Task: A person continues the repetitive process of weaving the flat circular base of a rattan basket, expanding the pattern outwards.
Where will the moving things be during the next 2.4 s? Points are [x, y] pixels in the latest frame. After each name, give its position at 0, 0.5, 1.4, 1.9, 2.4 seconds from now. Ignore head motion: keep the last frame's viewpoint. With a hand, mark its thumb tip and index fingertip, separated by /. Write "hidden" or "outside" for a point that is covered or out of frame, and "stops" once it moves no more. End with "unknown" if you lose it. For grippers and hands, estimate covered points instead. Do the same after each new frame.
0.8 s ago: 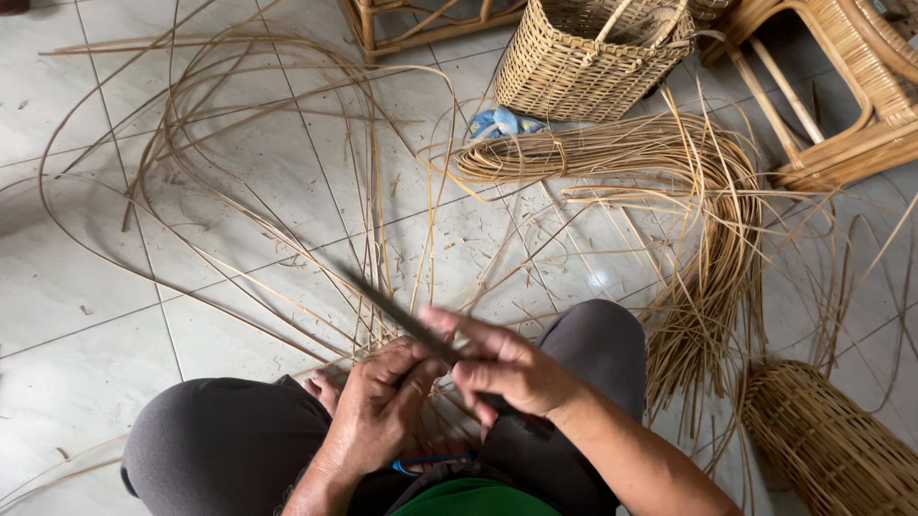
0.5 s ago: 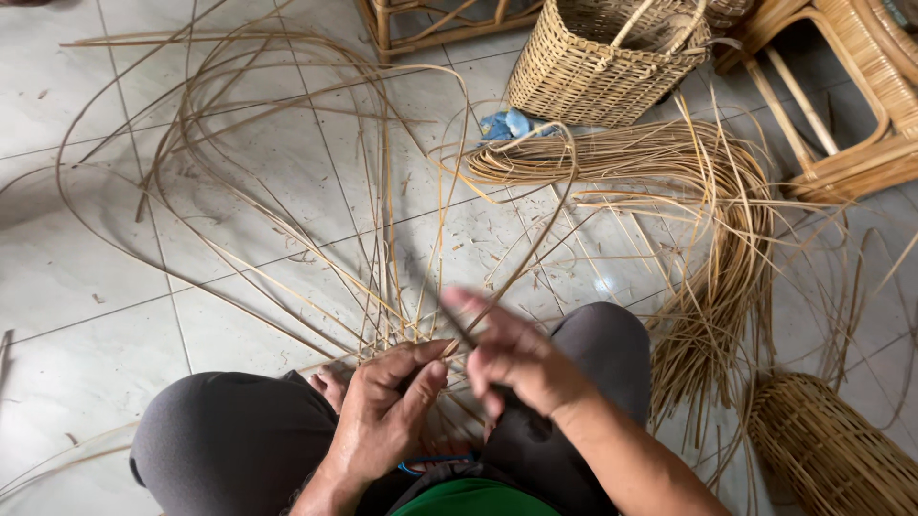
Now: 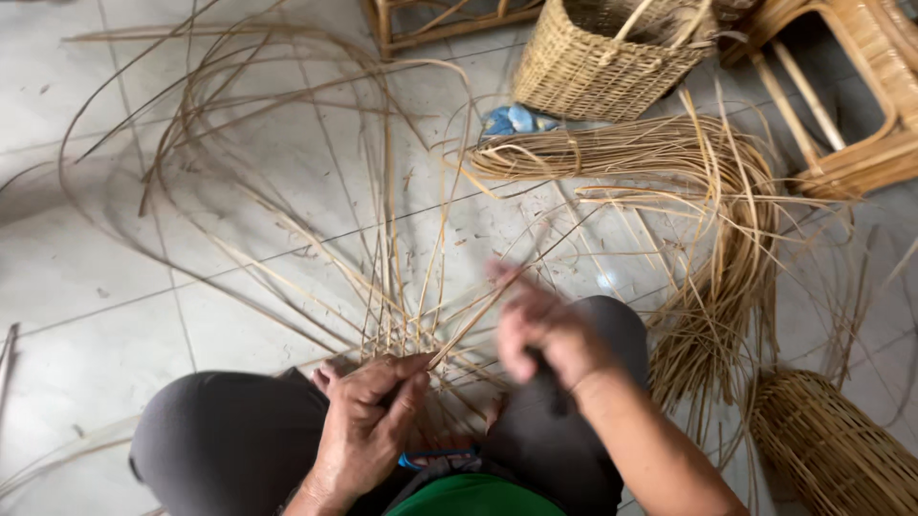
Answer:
black-handled knife: [525, 333] [499, 364] [518, 268] [508, 315] [514, 296]
long thin rattan strip: [538, 258] [540, 271] [598, 204] [555, 249] [566, 249]
left hand: [421, 380]/[435, 371] [428, 394]/[440, 375] [412, 404]/[429, 392] [483, 360]/[487, 364] [456, 378]/[461, 366]
right hand: [509, 344]/[476, 289] [501, 363]/[466, 294] [533, 306]/[511, 248] [529, 344]/[494, 288] [520, 339]/[484, 286]

